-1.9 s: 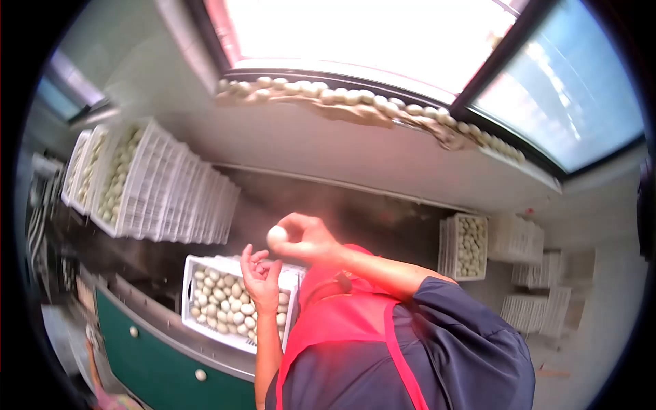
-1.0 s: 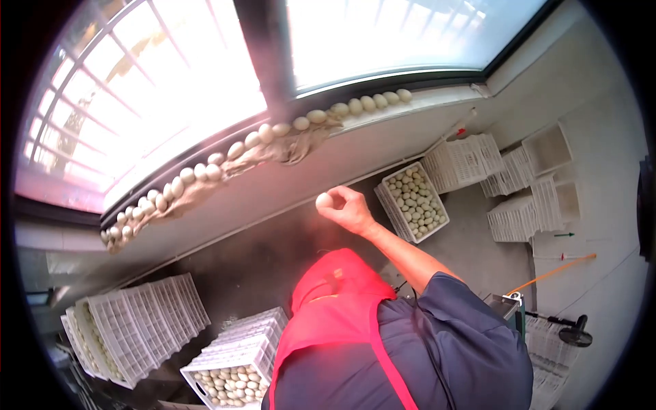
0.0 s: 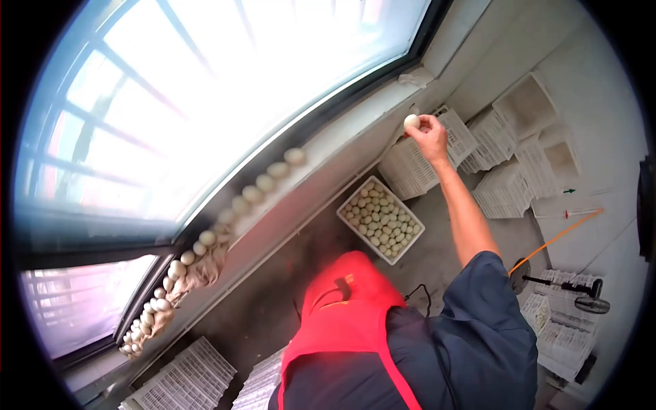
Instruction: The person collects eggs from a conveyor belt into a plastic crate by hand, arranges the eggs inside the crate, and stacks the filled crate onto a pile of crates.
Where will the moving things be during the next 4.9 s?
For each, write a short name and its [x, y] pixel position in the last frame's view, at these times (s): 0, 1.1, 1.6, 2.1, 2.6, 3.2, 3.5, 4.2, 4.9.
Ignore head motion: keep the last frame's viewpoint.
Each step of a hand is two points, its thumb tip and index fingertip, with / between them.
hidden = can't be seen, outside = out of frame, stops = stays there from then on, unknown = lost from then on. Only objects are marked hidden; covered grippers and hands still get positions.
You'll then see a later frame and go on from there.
pale duck egg: [411, 122] [424, 64] [424, 65] hidden hidden hidden hidden hidden hidden
left hand: [290, 340]/[290, 340] [298, 302]/[300, 305] [308, 315]/[310, 318] [328, 355]/[329, 353] [348, 405]/[349, 402] outside outside outside outside
right hand: [408, 126]/[416, 120] [422, 65]/[427, 68] [430, 84]/[436, 83] [369, 267]/[370, 263] [301, 308]/[302, 306] [265, 352]/[265, 347] [252, 385]/[251, 381] outside/[238, 406] outside

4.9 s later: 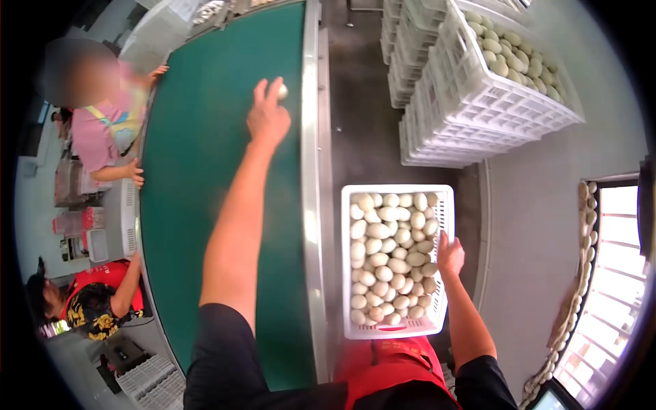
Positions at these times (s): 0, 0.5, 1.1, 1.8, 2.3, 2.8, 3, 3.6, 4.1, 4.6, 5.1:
pale duck egg: [273, 168] [274, 117] hidden hidden hidden hidden hidden hidden hidden hidden hidden
pale duck egg: [281, 91] [291, 107] [417, 306] hidden hidden hidden hidden hidden hidden hidden hidden
left hand: [276, 108]/[278, 82] [304, 116]/[290, 101] [422, 312]/[416, 299] [380, 359]/[374, 350] [353, 376]/[355, 376] [341, 376]/[344, 370] [329, 409]/[337, 396] [318, 409]/[315, 396] [332, 393]/[327, 398] [330, 394]/[326, 399] [336, 398]/[329, 399]
right hand: [441, 232]/[448, 243] [444, 233]/[448, 245] [452, 249]/[454, 244] [414, 322]/[412, 312] [420, 328]/[418, 316] [424, 319]/[422, 311] [425, 315]/[418, 307] [430, 315]/[423, 304] [427, 308]/[422, 297] [417, 309]/[419, 294] [384, 288]/[375, 268]

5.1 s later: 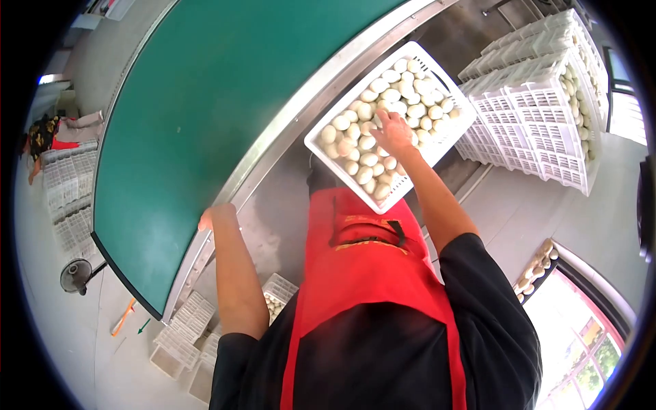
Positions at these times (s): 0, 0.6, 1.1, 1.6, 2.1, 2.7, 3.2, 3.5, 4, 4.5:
left hand: [230, 220]/[222, 218] [230, 219]/[224, 218] [229, 225]/[221, 225] [238, 207]/[226, 212] [234, 201]/[226, 207] [229, 215]/[220, 218] [228, 230]/[223, 224] [228, 229]/[220, 226] [233, 217]/[222, 217] [229, 211]/[220, 215]
right hand: [373, 130]/[380, 110] [377, 152]/[388, 129] [413, 129]/[415, 119] [439, 126]/[436, 113] [394, 144]/[394, 129] [404, 145]/[403, 133] [339, 152]/[341, 137] [377, 137]/[384, 123] [342, 161]/[345, 150] [350, 163]/[352, 153]

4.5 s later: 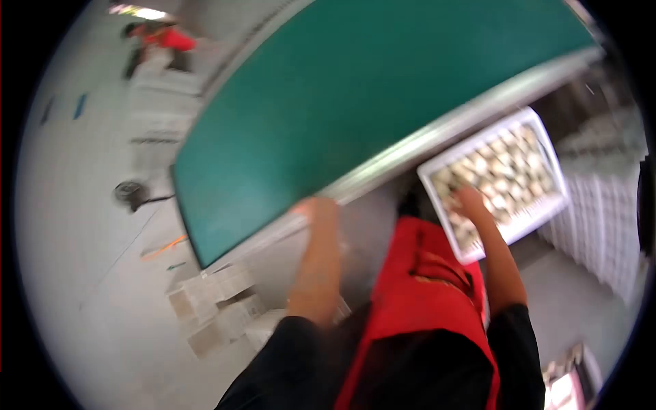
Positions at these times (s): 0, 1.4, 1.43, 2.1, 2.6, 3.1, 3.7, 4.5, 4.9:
left hand: [327, 206]/[317, 207] [315, 221]/[308, 216] [315, 221]/[308, 216] [297, 208]/[302, 205] [300, 211]/[306, 203] stops
right hand: [452, 207]/[457, 200] [461, 186]/[463, 177] [461, 189]/[461, 180] [518, 149]/[522, 137] [523, 139]/[526, 134] [520, 192]/[524, 183] [534, 183]/[541, 183] [445, 183]/[446, 174] [444, 187]/[446, 176]

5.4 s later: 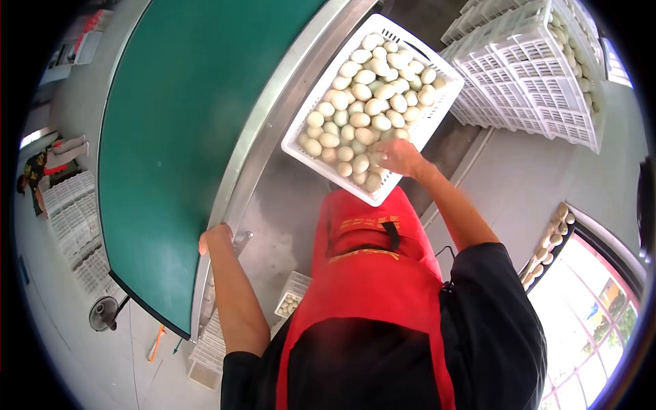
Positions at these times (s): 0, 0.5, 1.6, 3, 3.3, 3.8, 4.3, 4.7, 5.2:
left hand: [204, 251]/[207, 241] [200, 245]/[208, 239] [269, 211]/[286, 209] [324, 168]/[324, 171] [324, 168]/[323, 168] [345, 162]/[332, 169] [324, 168]/[332, 171] [326, 166]/[332, 171] [315, 165]/[331, 165]
right hand: [382, 162]/[380, 154] [334, 154]/[333, 147] [340, 143]/[332, 133] [428, 86]/[438, 46] [429, 87]/[433, 45] [431, 75]/[433, 45] [416, 112]/[416, 114] [416, 99]/[411, 90] [412, 37]/[413, 52]

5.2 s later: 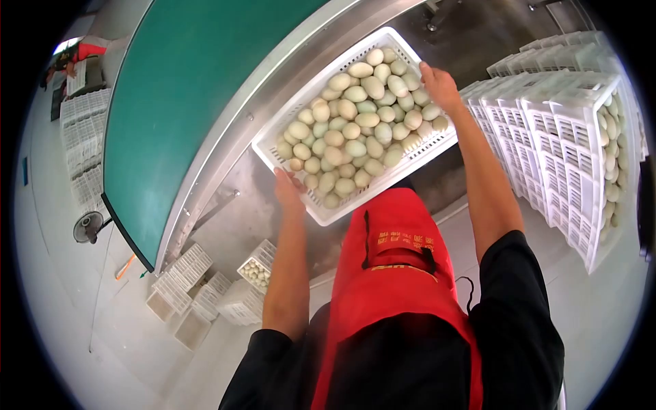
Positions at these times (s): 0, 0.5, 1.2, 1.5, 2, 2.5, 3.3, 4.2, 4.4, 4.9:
white plastic crate of eggs: [356, 124] [349, 124] [351, 123] [358, 166] [403, 248] outside outside outside outside outside
left hand: [276, 170]/[294, 173] [270, 173]/[286, 180] [263, 175]/[283, 182] [245, 198]/[260, 210] [183, 293]/[195, 287] unknown
right hand: [423, 65]/[422, 81] [411, 72]/[423, 78] [411, 67]/[418, 80] [443, 113]/[449, 119] [578, 265]/[570, 223] unknown

